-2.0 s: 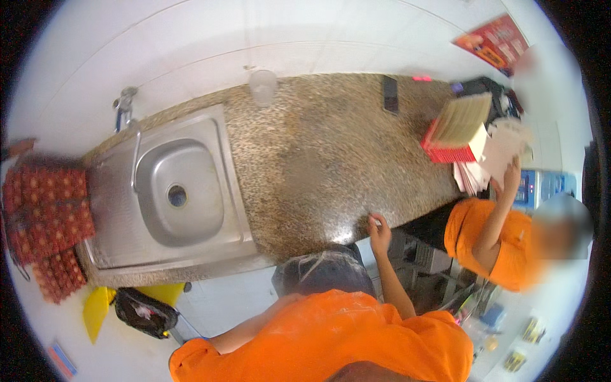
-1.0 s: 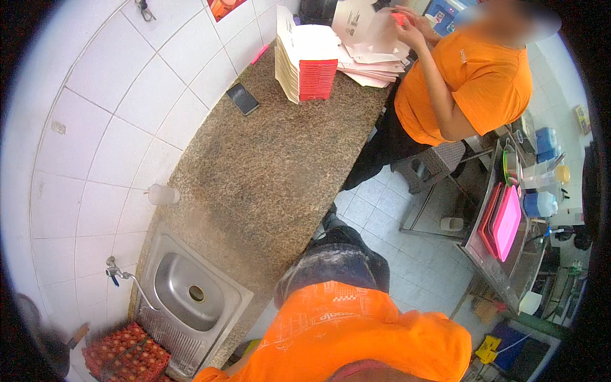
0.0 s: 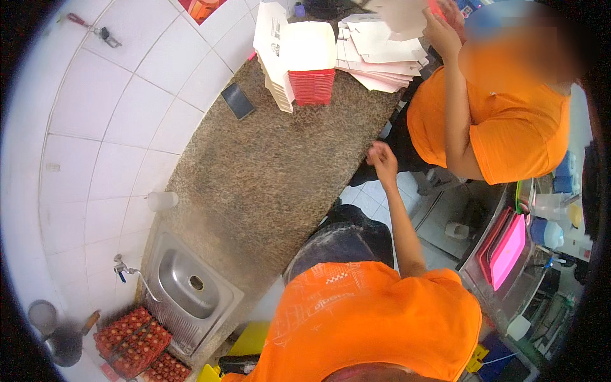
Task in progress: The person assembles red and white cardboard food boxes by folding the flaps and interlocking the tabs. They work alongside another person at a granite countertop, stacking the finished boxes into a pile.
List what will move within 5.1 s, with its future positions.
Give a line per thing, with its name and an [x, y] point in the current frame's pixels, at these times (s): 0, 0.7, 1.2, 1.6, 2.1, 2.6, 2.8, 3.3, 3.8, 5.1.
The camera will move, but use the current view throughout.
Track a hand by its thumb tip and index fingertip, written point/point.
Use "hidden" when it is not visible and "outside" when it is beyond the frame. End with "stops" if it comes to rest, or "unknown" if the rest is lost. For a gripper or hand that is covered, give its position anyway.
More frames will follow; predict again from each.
stack of nested red and white boxes: [302, 63] [277, 45] [267, 40] stops
red and white cardboard food box: [384, 43] [384, 43] [386, 44] [383, 33] [298, 140] [280, 170] [235, 178] [237, 218] [196, 211] [207, 234]
left hand: [290, 305]/[288, 300] [302, 307]/[296, 302] [306, 309]/[299, 304] [311, 306]/[303, 300] [259, 180]/[279, 166] [275, 205]/[267, 199] [255, 202]/[247, 187] [225, 202]/[225, 196] [221, 192]/[229, 178] [257, 194]/[248, 188]
right hand: [371, 152]/[373, 145] [289, 89]/[308, 66] [371, 63]/[377, 52] [377, 50]/[378, 44] [300, 202]/[289, 195] [331, 148]/[327, 141] [294, 194]/[282, 183] [269, 188]/[257, 165] [267, 196]/[249, 186] [242, 178]/[232, 176]

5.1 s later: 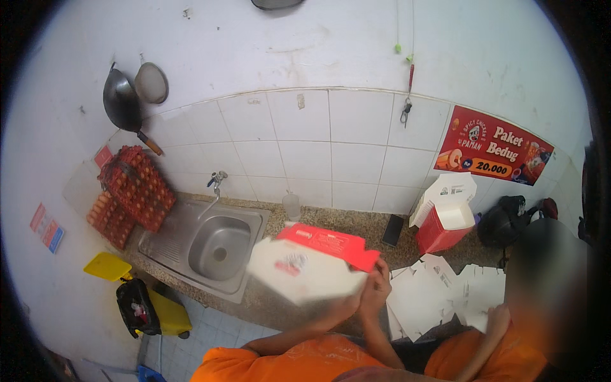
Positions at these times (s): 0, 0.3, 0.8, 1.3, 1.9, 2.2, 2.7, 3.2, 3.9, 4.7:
red and white cardboard food box: [313, 263] [360, 285] [348, 303] [342, 293] [357, 284] [372, 272] [396, 281] [402, 301] [422, 320] [366, 322]
left hand: [357, 284]/[355, 276] [346, 293]/[349, 289] [346, 297]/[346, 284] [343, 202]/[334, 191] [287, 26]/[287, 24] [370, 261]/[379, 245] [323, 292]/[327, 279] [336, 307]/[348, 291] [339, 321]/[337, 314] [343, 319]/[346, 321]
right hand: [369, 269]/[365, 262] [376, 281]/[370, 274] [352, 304]/[355, 296] [349, 309]/[365, 290] [369, 304]/[385, 293] [379, 290]/[387, 286] [385, 288]/[371, 292] [374, 293]/[377, 285] [373, 292]/[379, 285] [357, 322]/[353, 308]

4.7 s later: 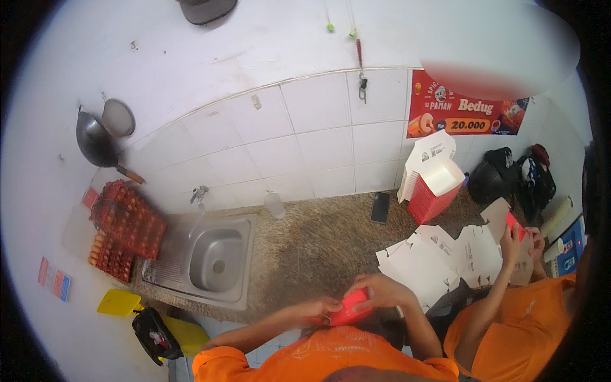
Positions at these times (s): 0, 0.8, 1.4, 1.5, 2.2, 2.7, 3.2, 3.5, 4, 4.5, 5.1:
red and white cardboard food box: [349, 308] [325, 257] [311, 254] [310, 253] [345, 272] [337, 259] [353, 225] stops
red and white cardboard food box: [423, 265] [423, 265] [423, 265] [423, 265] [423, 265] [423, 265] [433, 263] [371, 253] [341, 254] [311, 266] [314, 234]
left hand: [342, 306]/[347, 308] [317, 259]/[323, 257] [324, 259]/[333, 260] [325, 260]/[335, 260] [310, 282]/[324, 273] [305, 265]/[322, 259] [335, 277]/[333, 272] [348, 272]/[352, 267] [339, 267]/[338, 262] [314, 253]/[317, 249] [328, 252]/[341, 252]
right hand: [355, 307]/[348, 294] [335, 288]/[335, 282] [332, 271]/[336, 262] [334, 269]/[339, 260] [383, 235]/[363, 236] [367, 255]/[371, 248] [419, 274]/[419, 270] [360, 293]/[364, 280] [347, 289]/[352, 268] [348, 278]/[347, 263] [344, 273]/[342, 258]

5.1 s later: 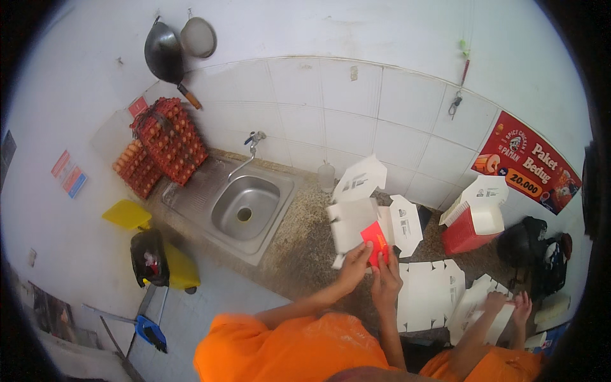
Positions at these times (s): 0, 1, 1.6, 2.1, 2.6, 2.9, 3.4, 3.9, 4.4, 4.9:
red and white cardboard food box: [361, 220] [355, 229] [368, 276] [360, 284] [381, 261] [379, 258] [386, 301] [377, 305] [386, 247] [376, 232]
left hand: [369, 242]/[379, 247] [373, 251]/[381, 252] [359, 284]/[366, 279] [354, 278]/[360, 261] [327, 246]/[341, 242] [343, 273]/[349, 265] [355, 298]/[356, 301] [352, 290]/[349, 298] [362, 249]/[365, 244] [359, 241]/[364, 235]
right hand: [375, 268]/[380, 253] [381, 255]/[384, 245] [386, 266]/[383, 259] [364, 285]/[368, 274] [401, 274]/[410, 258] [399, 269]/[413, 261] [367, 290]/[371, 278] [370, 298]/[372, 287] [357, 289]/[361, 280] [373, 266]/[383, 251]

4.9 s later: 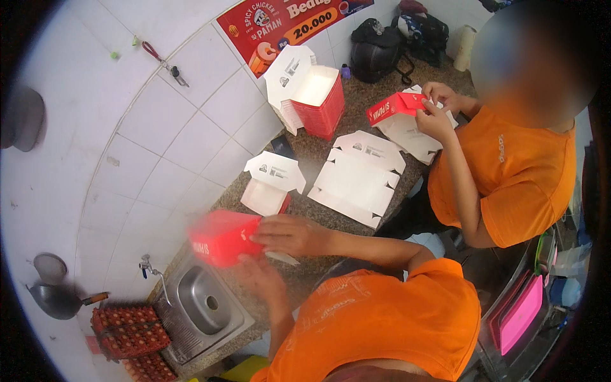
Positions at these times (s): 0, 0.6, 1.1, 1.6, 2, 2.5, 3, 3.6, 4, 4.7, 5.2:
red and white cardboard food box: [232, 239] [255, 227] [304, 246] [278, 238] [246, 183] stops
red and white cardboard food box: [357, 178] [357, 178] [357, 178] [357, 178] [357, 178] [356, 150] [301, 202] [268, 221] [245, 232] [237, 226] [237, 240]
left hand: [238, 255]/[240, 242] [251, 242]/[258, 230] [276, 264]/[273, 238] [257, 254]/[264, 239] [270, 253]/[274, 250] [290, 244]/[293, 238] [293, 234]/[286, 229] [252, 225]/[254, 218] [260, 227]/[263, 219] [256, 227]/[268, 216] [280, 227]/[285, 217]
right hand: [270, 252]/[256, 239] [268, 240]/[265, 222] [277, 224]/[258, 211] [292, 218]/[288, 207] [330, 215]/[330, 191] [344, 179]/[344, 174] [332, 208]/[343, 186] [289, 242]/[278, 219] [289, 229]/[276, 218] stops

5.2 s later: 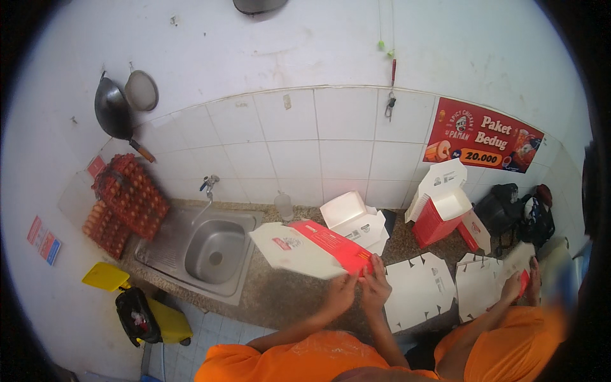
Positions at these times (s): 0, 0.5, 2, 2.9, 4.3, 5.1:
red and white cardboard food box: [317, 249] [368, 274] [344, 284] [346, 321] [341, 262] [361, 286]
left hand: [354, 272]/[361, 269] [355, 278]/[359, 272] [321, 305]/[325, 293] [334, 319]/[335, 325] [335, 260]/[340, 267] [328, 269]/[334, 254]
right hand: [361, 276]/[363, 266] [387, 268]/[382, 264] [382, 279]/[373, 279] [349, 321]/[345, 309] [351, 286]/[353, 276] [371, 285]/[378, 269]

